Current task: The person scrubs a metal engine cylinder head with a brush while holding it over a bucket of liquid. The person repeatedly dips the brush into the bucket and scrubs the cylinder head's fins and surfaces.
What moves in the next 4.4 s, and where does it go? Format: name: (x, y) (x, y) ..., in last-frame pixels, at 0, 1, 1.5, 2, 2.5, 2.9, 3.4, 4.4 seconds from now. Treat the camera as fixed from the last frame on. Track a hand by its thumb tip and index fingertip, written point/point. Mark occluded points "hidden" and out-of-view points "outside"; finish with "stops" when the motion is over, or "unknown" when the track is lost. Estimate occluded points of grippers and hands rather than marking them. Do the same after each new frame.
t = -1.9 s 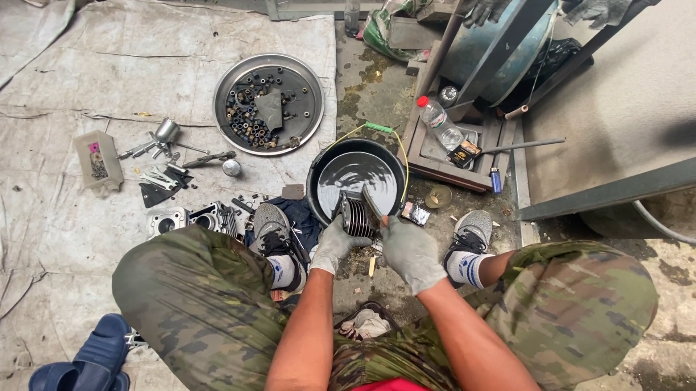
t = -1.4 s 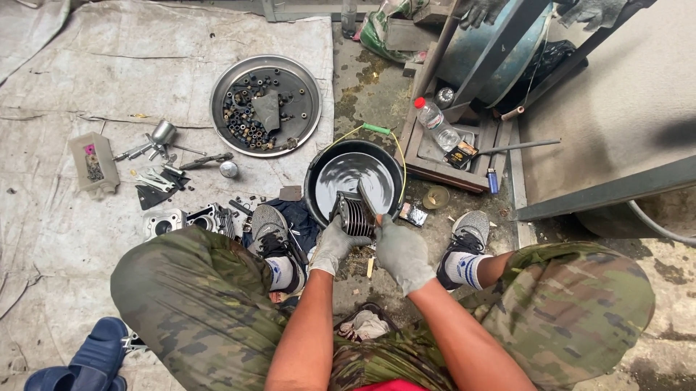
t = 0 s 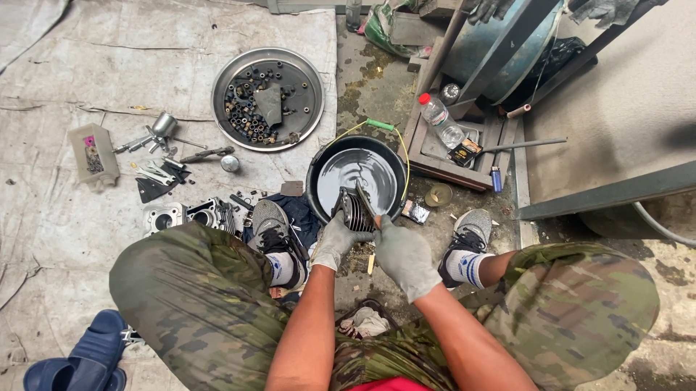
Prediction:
right hand: (374, 238)/(378, 228) (377, 225)/(380, 216) (372, 234)/(376, 225) (374, 221)/(379, 211) (374, 224)/(378, 216) (372, 226)/(378, 219) (372, 230)/(377, 218) (377, 222)/(380, 216)

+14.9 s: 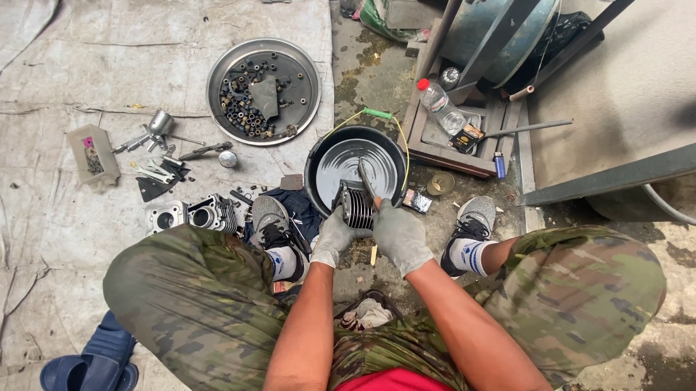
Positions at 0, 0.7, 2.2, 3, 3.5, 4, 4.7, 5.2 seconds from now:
wooden-handled scrub brush: (369, 184) (364, 183) (365, 192) (356, 189) (344, 179) (347, 193) (349, 186) (351, 182)
right hand: (374, 216)/(381, 216) (371, 217)/(380, 214) (373, 225)/(380, 224) (370, 223)/(372, 215) (361, 220)/(364, 205) (364, 237)/(366, 218) (363, 227)/(367, 209) (362, 220)/(372, 208)

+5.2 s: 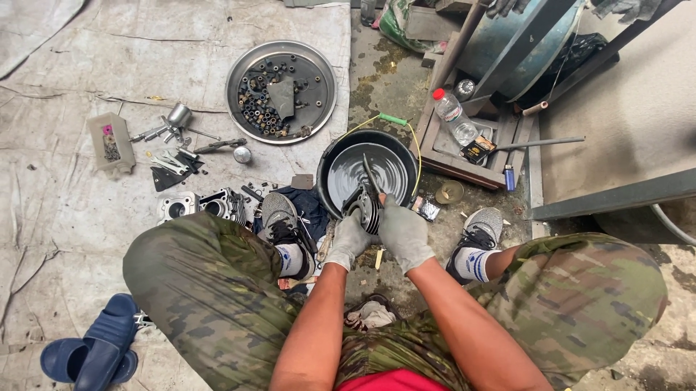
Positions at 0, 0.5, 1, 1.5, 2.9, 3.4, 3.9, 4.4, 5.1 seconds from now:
wooden-handled scrub brush: (372, 179) (372, 183) (369, 199) (366, 196) (376, 197) (379, 196) (378, 185) (381, 191) (384, 191)
left hand: (381, 241)/(367, 226) (375, 235)/(365, 223) (380, 229)/(366, 220) (378, 227)/(365, 220) (385, 232)/(365, 217) stops
right hand: (380, 217)/(390, 206) (381, 228)/(389, 209) (381, 240)/(385, 222) (375, 238)/(381, 223) (386, 233)/(391, 226) (386, 230)/(391, 224) (387, 225)/(393, 209) (388, 229)/(396, 218) (387, 223)/(393, 214)

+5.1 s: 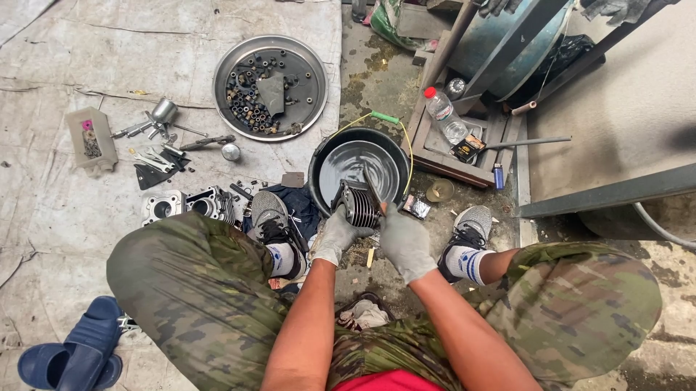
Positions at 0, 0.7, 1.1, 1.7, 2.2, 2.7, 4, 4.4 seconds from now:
right hand: (378, 223)/(384, 214) (383, 234)/(392, 226) (384, 229)/(390, 223) (379, 225)/(383, 209) (379, 226)/(386, 217) (377, 229)/(382, 222) (369, 228)/(374, 219) (368, 222)/(376, 215)

